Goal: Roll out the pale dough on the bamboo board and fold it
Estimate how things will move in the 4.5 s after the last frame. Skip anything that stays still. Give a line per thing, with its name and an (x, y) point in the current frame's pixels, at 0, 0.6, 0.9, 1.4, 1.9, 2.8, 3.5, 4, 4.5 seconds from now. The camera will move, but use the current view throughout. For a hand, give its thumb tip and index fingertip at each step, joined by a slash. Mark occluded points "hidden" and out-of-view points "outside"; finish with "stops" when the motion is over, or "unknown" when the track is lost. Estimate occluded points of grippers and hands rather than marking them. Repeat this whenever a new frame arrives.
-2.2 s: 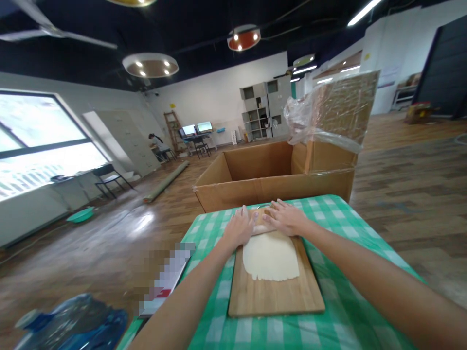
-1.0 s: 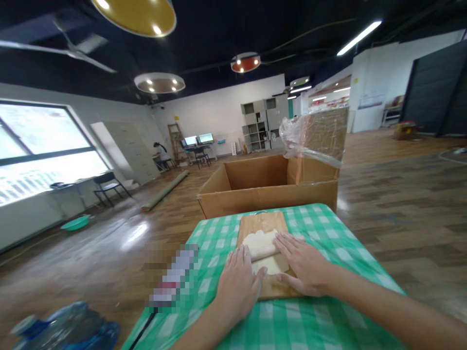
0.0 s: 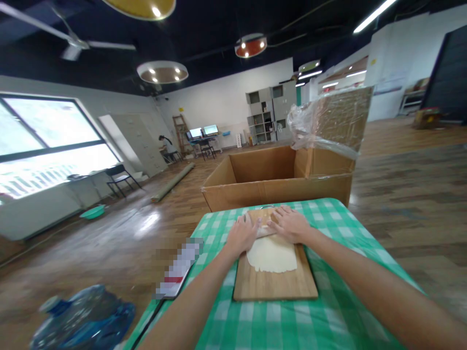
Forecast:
wooden rolling pin: (266, 230) (275, 244) (271, 231) (269, 224) (270, 227) (274, 230) (275, 250) (268, 235) (270, 234)
left hand: (253, 228)/(258, 219) (268, 244)/(262, 229) (265, 221)/(262, 211) (262, 215)/(262, 208) (266, 222)/(263, 212) (268, 226)/(264, 218) (270, 266)/(264, 241) (264, 237)/(257, 225) unknown
right hand: (269, 225)/(272, 219) (282, 265)/(281, 233) (275, 225)/(276, 217) (273, 216)/(272, 209) (273, 220)/(276, 211) (274, 227)/(280, 214) (287, 273)/(286, 238) (273, 223)/(271, 214) (273, 225)/(274, 216)

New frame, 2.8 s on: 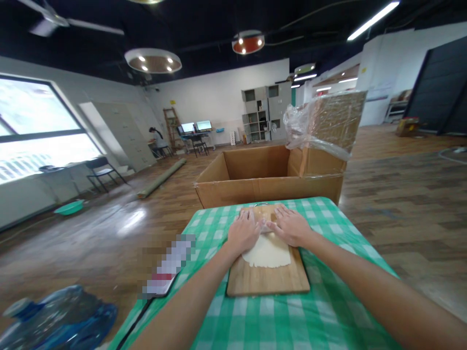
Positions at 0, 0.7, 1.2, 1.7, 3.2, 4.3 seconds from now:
wooden rolling pin: (268, 227) (269, 246) (262, 232) (264, 232) (262, 235) (272, 270)
left hand: (262, 224)/(258, 215) (264, 262)/(258, 238) (258, 234)/(251, 222) unknown
right hand: (268, 224)/(274, 212) (281, 269)/(281, 235) (268, 220)/(265, 212) (268, 223)/(268, 213) (268, 233)/(271, 223) (295, 308)/(290, 259)

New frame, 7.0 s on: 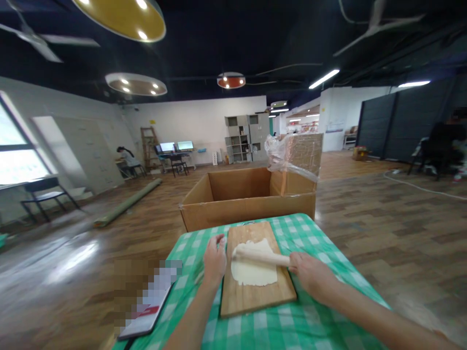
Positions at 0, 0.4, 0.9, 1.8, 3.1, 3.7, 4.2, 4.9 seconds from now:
wooden rolling pin: (269, 258) (301, 247) (291, 259) (260, 314) (268, 313) stops
pale dough sheet: (254, 264) (254, 264) (254, 264) (254, 264) (238, 236) (237, 256) (245, 247) (252, 256)
left hand: (221, 236)/(224, 235) (246, 251)/(248, 246) (244, 256)/(245, 249) (220, 236)/(226, 239) (224, 235)/(247, 239) (223, 241)/(241, 233) (243, 246)/(243, 237) (246, 244)/(249, 244)
right hand: (295, 265)/(294, 269) (313, 257)/(320, 267) (296, 265)/(305, 274) (289, 322)/(298, 306) (241, 244)/(244, 251) (242, 247)/(244, 250) (248, 234)/(253, 241) (253, 241)/(252, 239)

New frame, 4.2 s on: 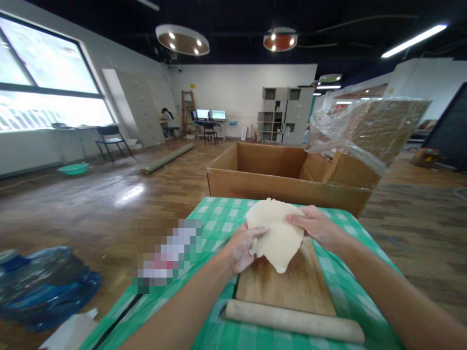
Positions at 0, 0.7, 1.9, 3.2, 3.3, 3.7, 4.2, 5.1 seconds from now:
pale dough sheet: (276, 232) (282, 246) (279, 247) (281, 241) (281, 241) (280, 239) (280, 250) (279, 266)
left hand: (274, 231)/(272, 220) (279, 231)/(280, 230) (273, 224)/(275, 229) (281, 235)/(277, 235) (279, 233)/(275, 233) (274, 229)/(274, 227) (278, 231)/(278, 232) (275, 229)/(274, 238)
right hand: (284, 218)/(286, 228) (287, 229)/(283, 226) (286, 234)/(283, 240) (285, 246)/(280, 236) (285, 246)/(280, 236) (288, 238)/(279, 233) (288, 234)/(281, 236) (283, 242)/(287, 249)

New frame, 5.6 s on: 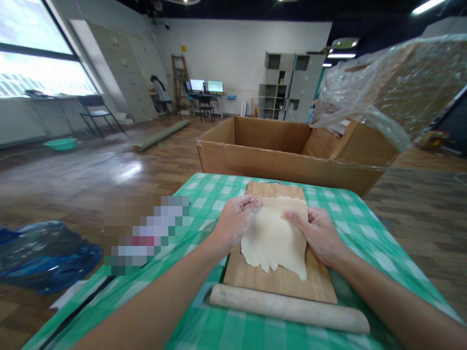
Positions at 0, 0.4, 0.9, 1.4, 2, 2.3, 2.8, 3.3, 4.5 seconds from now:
pale dough sheet: (275, 235) (279, 232) (282, 228) (282, 247) (280, 240) (276, 224) (273, 225) (267, 220) (271, 218)
left hand: (266, 200)/(264, 211) (275, 215)/(275, 220) (264, 200)/(268, 209) (278, 214)/(278, 219) (277, 212)/(272, 222) (271, 204)/(269, 213) (259, 193)/(257, 209) (244, 186)/(247, 204) (250, 188)/(251, 204)
right hand: (285, 214)/(282, 220) (283, 218)/(279, 212) (289, 208)/(284, 210) (281, 221)/(286, 226) (271, 205)/(285, 216) (277, 188)/(280, 199) (272, 187)/(276, 204) (273, 186)/(278, 203) (273, 185)/(274, 196)

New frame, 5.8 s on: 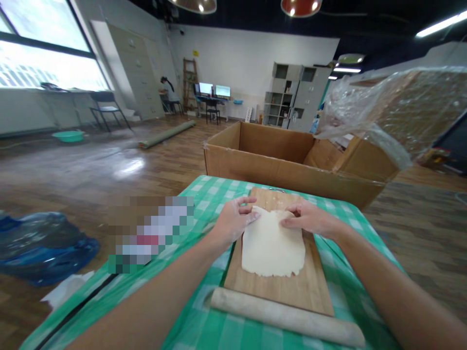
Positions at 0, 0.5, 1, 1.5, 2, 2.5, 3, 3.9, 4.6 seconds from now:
pale dough sheet: (273, 243) (273, 254) (272, 257) (272, 260) (273, 260) (273, 259) (273, 260) (271, 261) (276, 261)
left hand: (264, 214)/(257, 202) (264, 218)/(261, 207) (255, 221)/(259, 218) (246, 225)/(261, 225) (255, 223)/(255, 228) (255, 225)/(255, 227) (264, 229)/(264, 236) (269, 235)/(278, 234) (280, 249)/(287, 235)
right hand: (282, 225)/(294, 228) (276, 226)/(279, 230) (267, 224)/(265, 226) (266, 227)/(260, 229) (269, 231)/(257, 230) (276, 229)/(264, 224) (273, 228)/(275, 237) (293, 246)/(276, 235) (300, 246)/(285, 237)

